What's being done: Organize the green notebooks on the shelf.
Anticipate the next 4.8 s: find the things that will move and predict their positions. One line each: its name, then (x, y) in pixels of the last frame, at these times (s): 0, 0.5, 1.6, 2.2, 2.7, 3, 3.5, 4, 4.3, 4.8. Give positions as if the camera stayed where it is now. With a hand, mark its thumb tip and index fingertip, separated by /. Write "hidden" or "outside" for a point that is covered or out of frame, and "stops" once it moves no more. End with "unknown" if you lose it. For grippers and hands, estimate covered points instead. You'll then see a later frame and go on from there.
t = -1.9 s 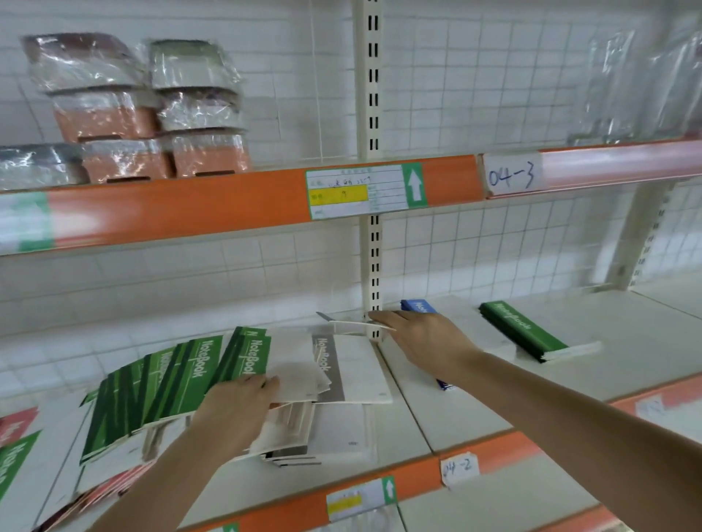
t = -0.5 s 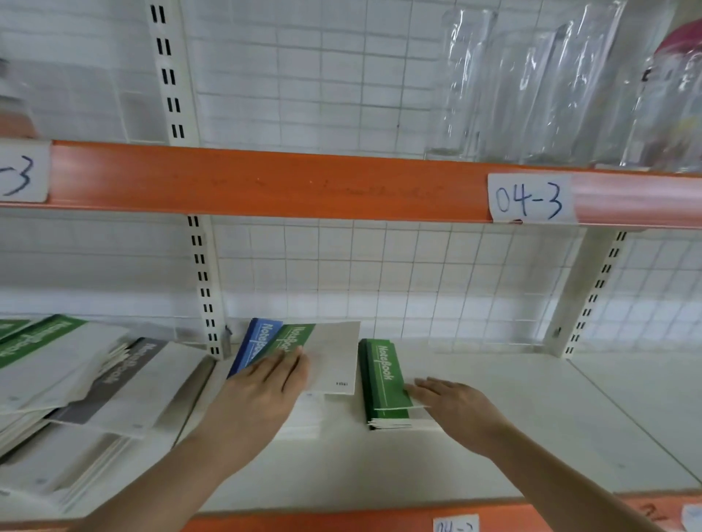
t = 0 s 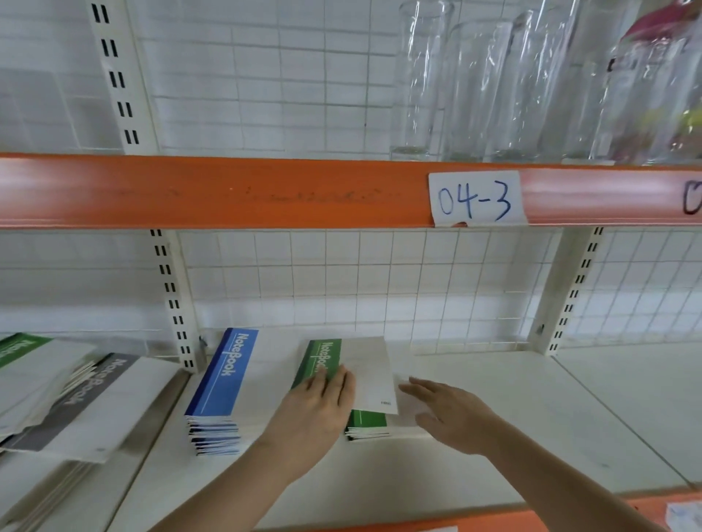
green and white notebook: (346, 375) (384, 383) (360, 379) stops
green and white notebook: (33, 371) (33, 371) (33, 371) (33, 371) (13, 385) (12, 399) (14, 397) (67, 371) (132, 372) (318, 382)
green and white notebook: hidden hidden hidden outside outside outside outside outside outside (165, 361)
left hand: (305, 437)/(330, 384) (388, 415)/(383, 386) (59, 425)/(69, 406) outside outside outside outside outside outside (65, 397)/(127, 373)
right hand: (414, 408)/(398, 375) (445, 391)/(431, 366) (247, 403)/(253, 375) outside outside outside outside (65, 439)/(20, 391) (149, 425)/(108, 385) (373, 419)/(329, 384)

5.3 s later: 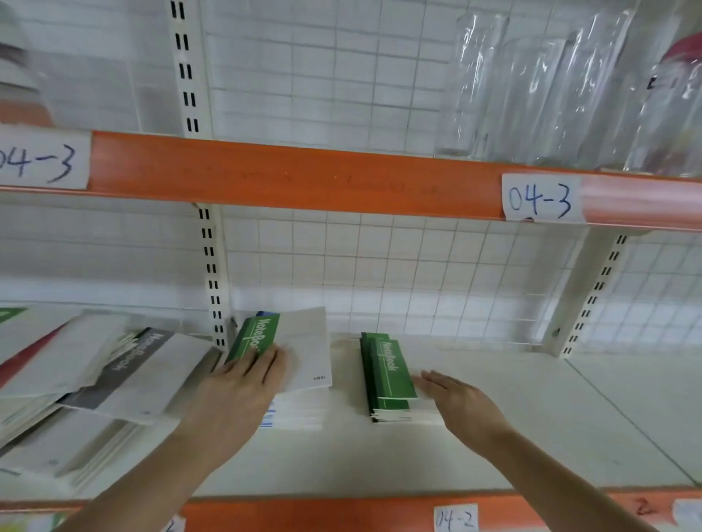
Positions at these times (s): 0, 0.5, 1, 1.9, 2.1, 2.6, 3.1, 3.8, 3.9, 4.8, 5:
green and white notebook: (283, 351) (335, 362) (401, 373) (400, 358) stops
green and white notebook: (24, 327) (24, 327) (24, 327) (24, 327) (24, 327) (24, 327) (24, 327) (13, 351) (11, 348) (63, 331) (89, 323)
green and white notebook: hidden hidden hidden hidden hidden hidden hidden outside outside outside (4, 339)
left hand: (241, 377)/(268, 351) (299, 418)/(334, 364) (401, 398)/(400, 371) (300, 375)/(285, 377) (203, 375)/(201, 368) outside outside outside outside outside unknown
right hand: (440, 409)/(410, 375) (420, 387)/(396, 381) (470, 395)/(442, 374) (417, 372)/(394, 346) (375, 375)/(354, 349) (242, 367)/(221, 341) (30, 363)/(20, 334) outside outside (82, 397)/(51, 353) (108, 370)/(76, 324)

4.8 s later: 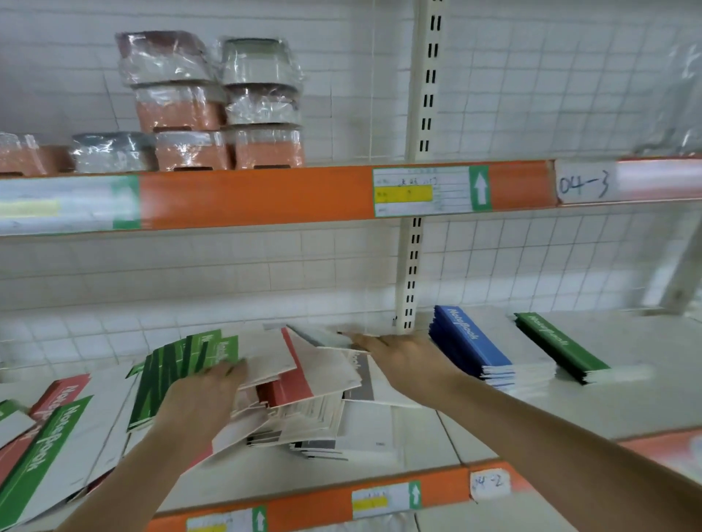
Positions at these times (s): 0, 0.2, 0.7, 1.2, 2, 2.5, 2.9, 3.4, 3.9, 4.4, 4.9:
green and white notebook: (324, 337) (365, 326) (520, 319) (607, 327) (611, 335) hidden hidden hidden hidden hidden hidden
green and white notebook: (250, 356) (292, 348) (400, 325) (509, 333) (555, 333) (576, 344) (581, 343) (567, 336) stops
right hand: (408, 384)/(364, 351) (436, 357)/(399, 323) (590, 371)/(557, 330) (670, 369)/(630, 334) (632, 349)/(602, 336) (686, 339)/(651, 323) (681, 340)/(646, 324) (626, 334)/(594, 315) (498, 359)/(473, 339) (315, 377)/(302, 348) (256, 389)/(235, 357)

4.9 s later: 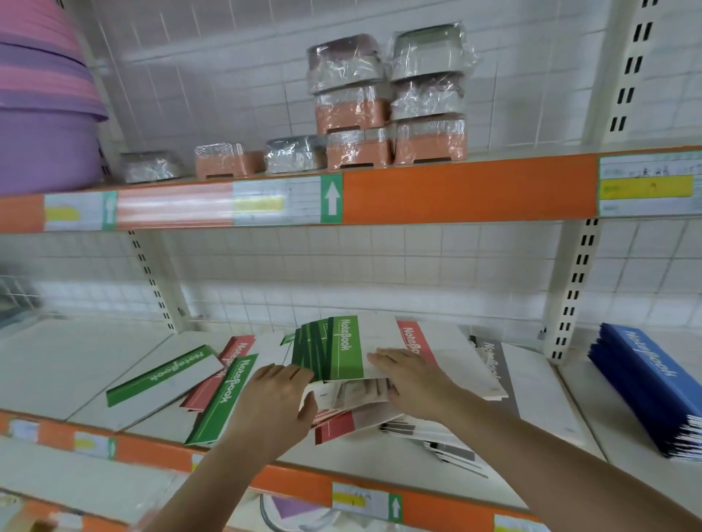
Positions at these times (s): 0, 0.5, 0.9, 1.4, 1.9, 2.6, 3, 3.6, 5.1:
green and white notebook: (367, 347) (391, 346) (454, 347) (551, 377) outside outside outside outside hidden
green and white notebook: hidden (346, 340) (372, 356) (380, 367) (575, 353) outside outside outside outside
left hand: (309, 398)/(308, 395) (344, 382)/(338, 344) (364, 380)/(369, 341) (361, 402)/(355, 387) (567, 393)/(603, 357) outside outside outside (505, 436)/(480, 431)
right hand: (388, 379)/(369, 345) (434, 362)/(397, 343) (522, 389)/(474, 349) (631, 420)/(586, 377) outside outside outside outside (624, 422)/(589, 379)

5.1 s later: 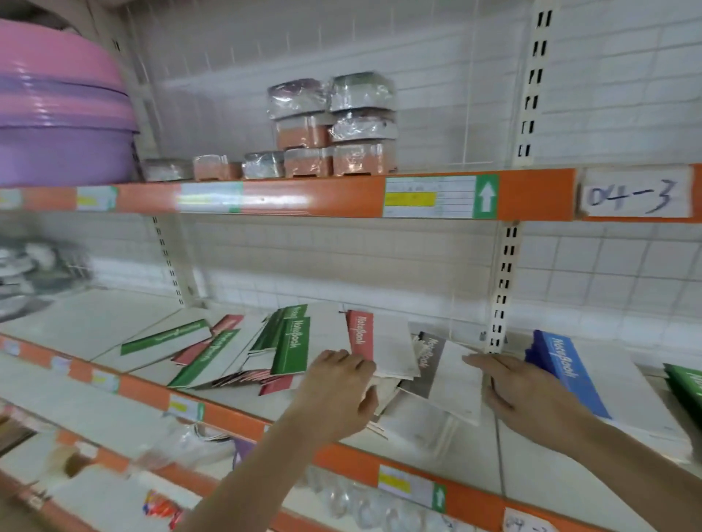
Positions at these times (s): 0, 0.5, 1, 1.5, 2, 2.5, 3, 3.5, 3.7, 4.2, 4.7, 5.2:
green and white notebook: (313, 344) (313, 344) (306, 347) (352, 321) (392, 346) (468, 360) (687, 408) outside outside outside hidden hidden
green and white notebook: (307, 314) (307, 314) (307, 314) (310, 329) (308, 343) (366, 345) (513, 371) (650, 407) (665, 413) outside outside outside
left hand: (371, 390)/(363, 389) (259, 367)/(262, 364) (235, 371)/(242, 364) (306, 358)/(304, 323) (251, 395)/(283, 359) (327, 365)/(361, 350) (505, 393)/(532, 381) (662, 440)/(685, 421) (683, 457)/outside outside outside outside/(685, 446)
right hand: (483, 397)/(462, 360) (325, 361)/(319, 332) (315, 365)/(303, 342) (391, 373)/(362, 333) (435, 397)/(402, 351) (522, 401)/(491, 366) outside outside outside outside outside outside

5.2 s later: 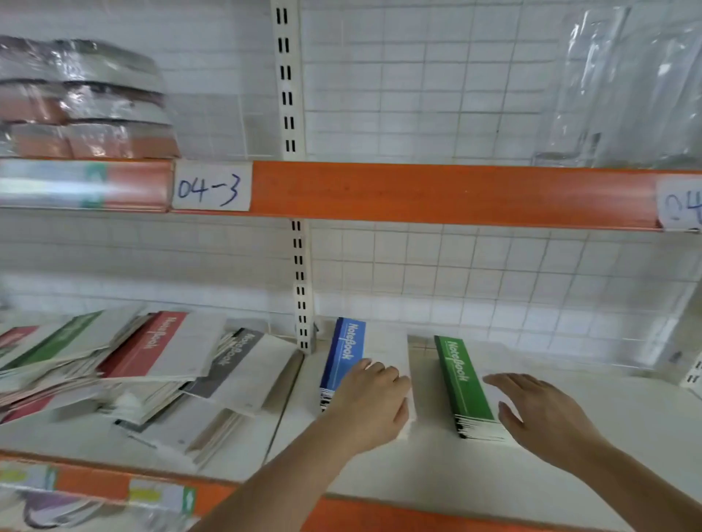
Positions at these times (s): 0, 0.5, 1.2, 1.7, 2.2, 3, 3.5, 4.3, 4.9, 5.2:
green and white notebook: (82, 335) (82, 335) (82, 335) (64, 334) (46, 324) (40, 316) (121, 346) (472, 378) (510, 350) (510, 350)
green and white notebook: hidden hidden hidden hidden (43, 335) (33, 329) (111, 329) (342, 368) (427, 376) (484, 386)
left hand: (406, 401)/(394, 409) (216, 396)/(211, 405) (1, 374)/(12, 380) outside (21, 369)/(35, 332) outside/(17, 349) (68, 346)/(109, 339) (308, 390)/(340, 370) (398, 403)/(425, 378) (443, 452)/(460, 411)
right hand: (507, 423)/(491, 389) (364, 398)/(346, 364) (93, 355)/(99, 339) (83, 353)/(75, 333) (111, 358)/(86, 337) (172, 373)/(142, 333) (276, 400)/(244, 355) (535, 428)/(490, 387) (503, 403)/(483, 385) (562, 408)/(536, 378)

